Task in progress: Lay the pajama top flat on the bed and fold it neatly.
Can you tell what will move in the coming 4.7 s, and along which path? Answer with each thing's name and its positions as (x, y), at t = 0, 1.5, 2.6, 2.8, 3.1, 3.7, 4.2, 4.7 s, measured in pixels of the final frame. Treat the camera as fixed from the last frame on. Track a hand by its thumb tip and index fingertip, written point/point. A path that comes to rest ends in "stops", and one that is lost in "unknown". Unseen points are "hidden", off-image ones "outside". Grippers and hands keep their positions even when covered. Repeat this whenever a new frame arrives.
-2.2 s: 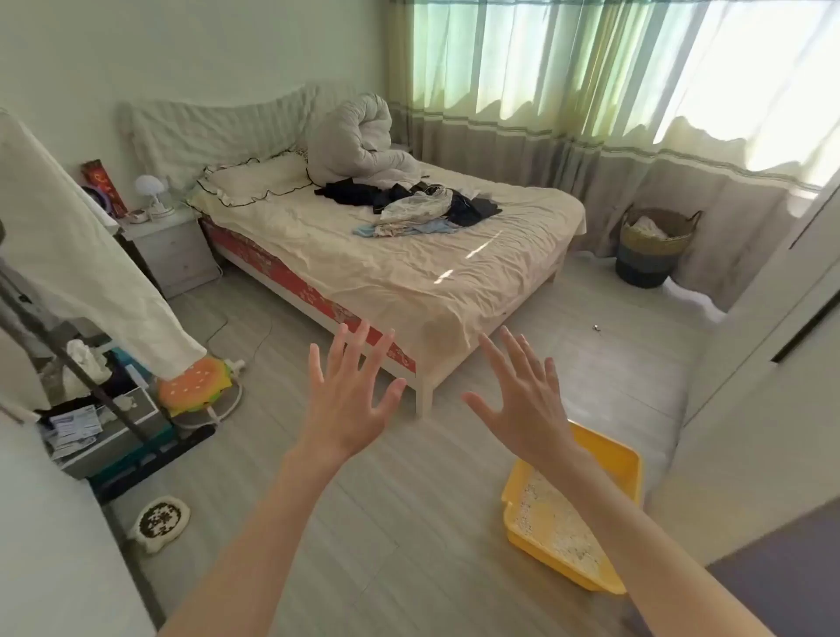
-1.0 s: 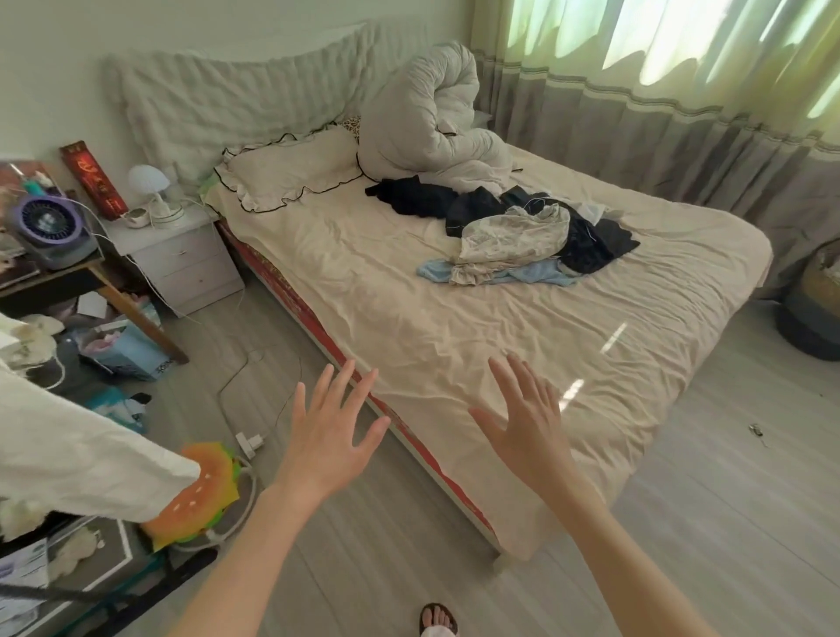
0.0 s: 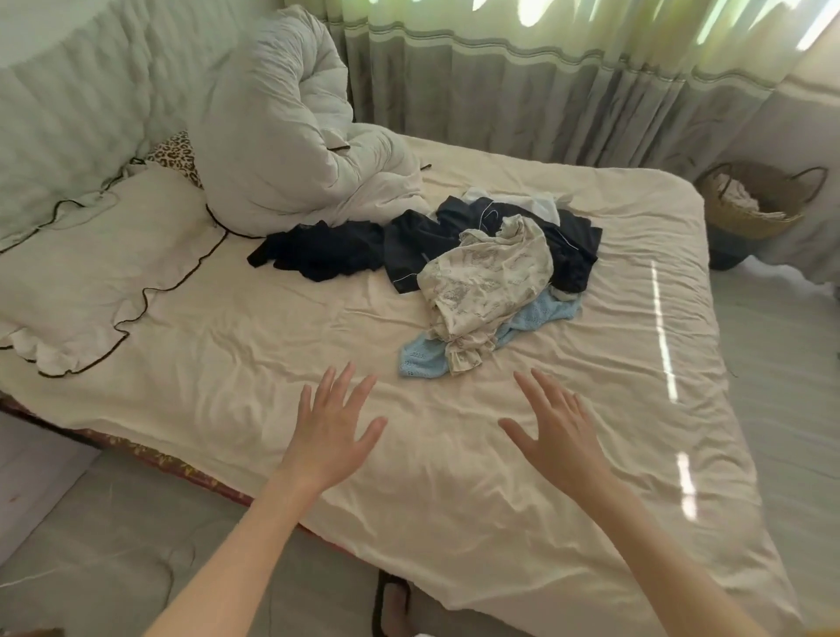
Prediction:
cream patterned pajama top: (483, 285) (461, 283) (414, 377) (417, 386) (425, 386) (421, 371) (426, 375) (425, 390)
left hand: (382, 411)/(370, 364) (420, 294)/(428, 295) (378, 389)/(388, 390) (345, 387)/(354, 387) (348, 411)/(350, 407) (352, 396)/(379, 386) (365, 388)/(396, 397) (381, 354)/(393, 351)
right hand: (500, 419)/(516, 369) (444, 297)/(441, 300) (473, 404)/(461, 407) (449, 401)/(446, 398) (356, 412)/(359, 406) (370, 392)/(373, 395) (389, 393)/(383, 395) (434, 372)/(436, 380)

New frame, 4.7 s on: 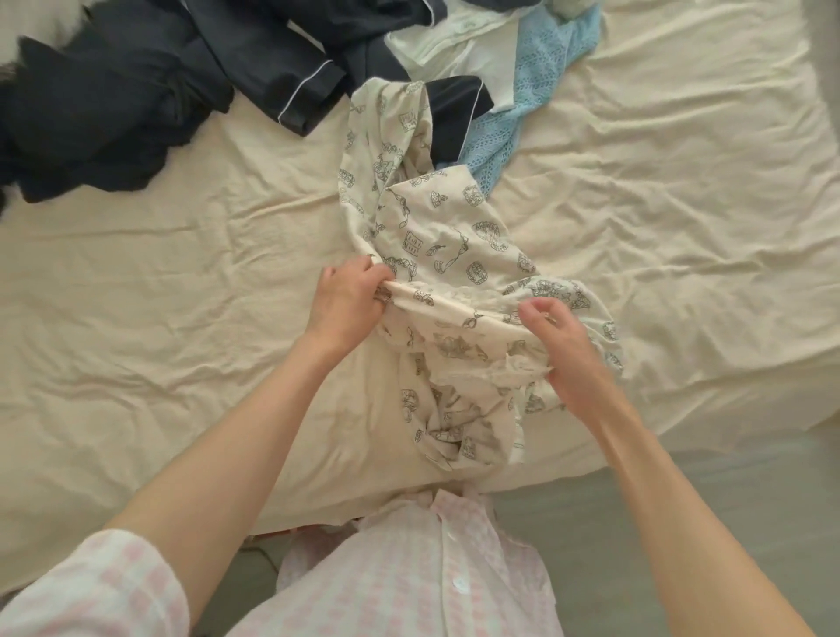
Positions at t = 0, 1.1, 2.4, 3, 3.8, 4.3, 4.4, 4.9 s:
cream patterned pajama top: (453, 296) hidden hidden hidden hidden hidden hidden outside

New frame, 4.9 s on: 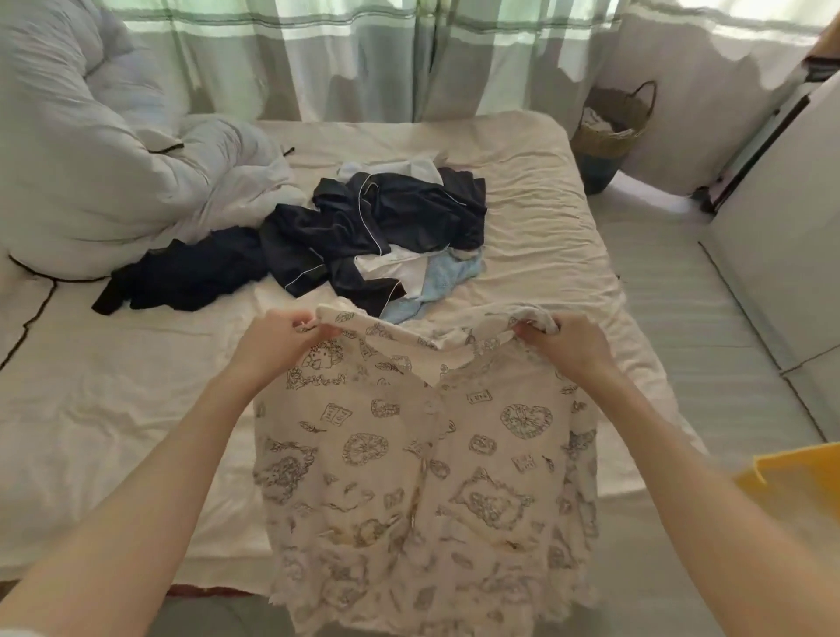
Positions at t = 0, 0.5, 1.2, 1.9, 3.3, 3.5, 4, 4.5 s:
cream patterned pajama top: (427, 466) (418, 423) (402, 419) (379, 407) (321, 393) (337, 399) (324, 396) (325, 391)
left hand: (343, 323)/(318, 342) (331, 363)/(333, 354) (265, 417)/(268, 421) (225, 462)/(222, 471) (112, 472)/(111, 472) (121, 493)/(120, 496) (121, 432)/(120, 447) (108, 427)/(99, 439)
right hand: (514, 321)/(533, 344) (460, 342)/(471, 331) (332, 439)/(343, 418) (267, 438)/(276, 420) (255, 421)/(256, 422) (262, 441)/(266, 446) (246, 395)/(252, 388) (246, 402)/(249, 377)

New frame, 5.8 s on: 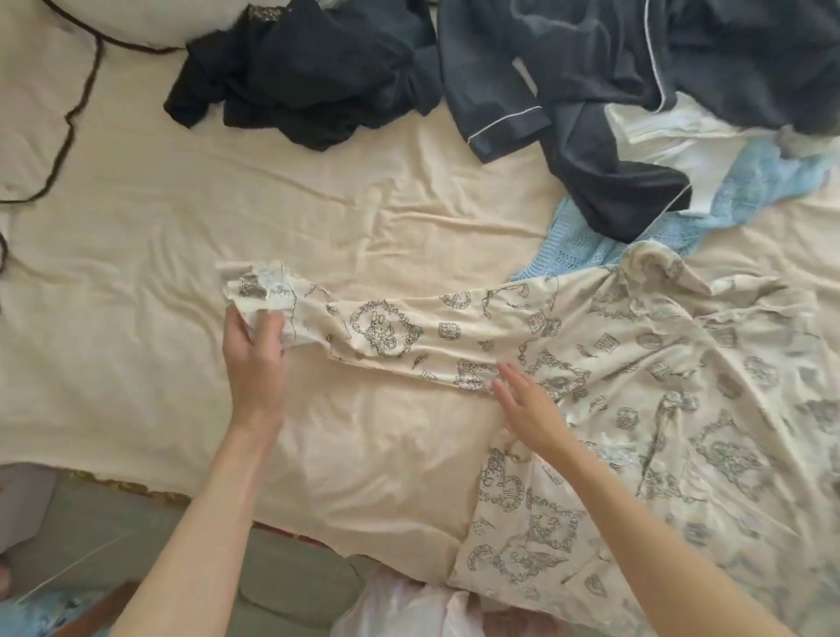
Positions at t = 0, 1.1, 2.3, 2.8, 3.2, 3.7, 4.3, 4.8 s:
cream patterned pajama top: (650, 427) (679, 458) (691, 445) (686, 436) (678, 438) (662, 429) (650, 419) (645, 435)
left hand: (276, 312)/(271, 286) (579, 496)/(577, 454) (537, 384)/(550, 395) (559, 399)/(568, 401) (545, 397)/(546, 386) (525, 363)/(522, 361) (486, 355)/(480, 352) (649, 485)/(650, 477)
right hand: (489, 379)/(492, 358) (724, 440)/(725, 451) (557, 313)/(562, 317) (591, 289)/(588, 306) (586, 289)/(582, 295) (563, 258)/(572, 269) (572, 253)/(563, 252) (742, 429)/(734, 419)

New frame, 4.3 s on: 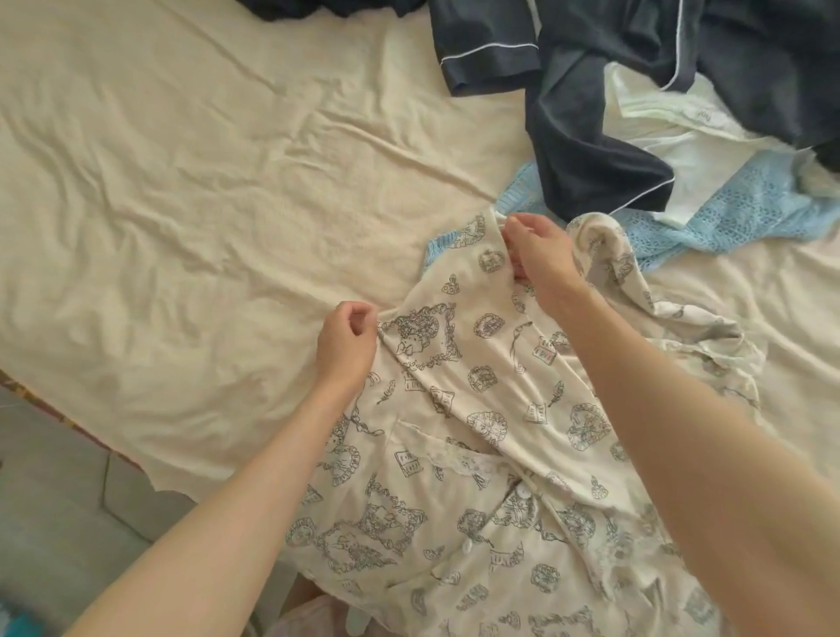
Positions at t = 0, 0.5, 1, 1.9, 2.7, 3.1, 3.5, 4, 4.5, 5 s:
cream patterned pajama top: (532, 433) (527, 451) (556, 459) (565, 471) (634, 550) (686, 588) (616, 533) (578, 501) (544, 465) (560, 485)
left hand: (373, 309)/(372, 306) (505, 506)/(511, 498) (584, 535)/(578, 549) (607, 609)/(624, 552) outside (715, 613)/(701, 587) (608, 514)/(581, 497) (415, 496)/(406, 474) (451, 407)/(394, 363) (401, 323)/(397, 339)
right hand: (506, 219)/(501, 219) (635, 476)/(633, 463) (681, 498)/(702, 515) outside outside outside (751, 595)/(738, 598) (683, 519)/(643, 505) (648, 514)/(630, 509) (723, 556)/(724, 537)

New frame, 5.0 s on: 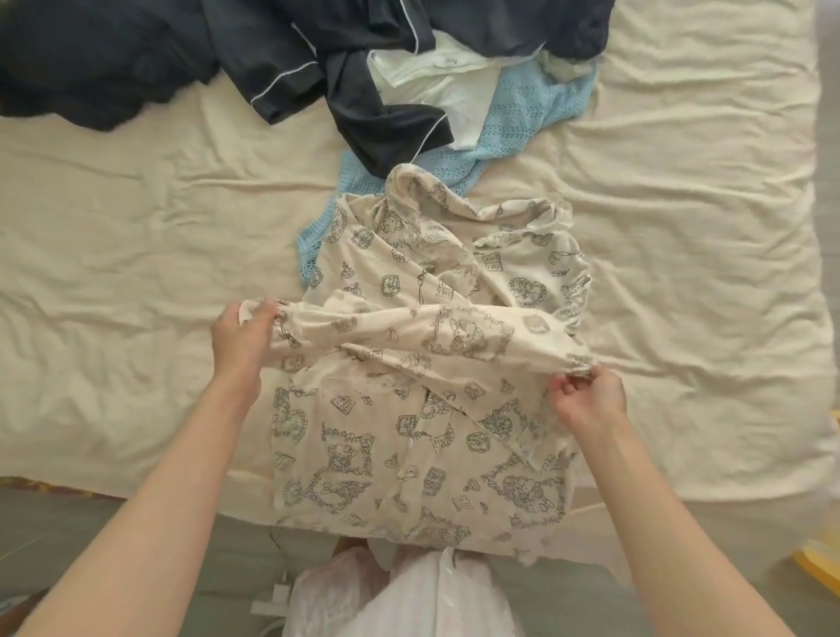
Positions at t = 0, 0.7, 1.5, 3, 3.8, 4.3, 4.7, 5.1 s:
cream patterned pajama top: (430, 361) (435, 365) (458, 356) (438, 362) (419, 379) (428, 372) stops
left hand: (270, 299)/(267, 309) (314, 385)/(301, 361) (544, 288)/(537, 300) (388, 385)/(388, 389) (321, 454)/(324, 457) (283, 496)/(291, 483) (391, 504)/(381, 486) (406, 526)/(406, 525)
right hand: (574, 363)/(569, 349) (573, 375)/(557, 368) (578, 385)/(577, 377) (528, 402)/(522, 403) (361, 480)/(358, 471) (407, 536)/(404, 536) (453, 529)/(436, 537) (481, 554)/(482, 549)

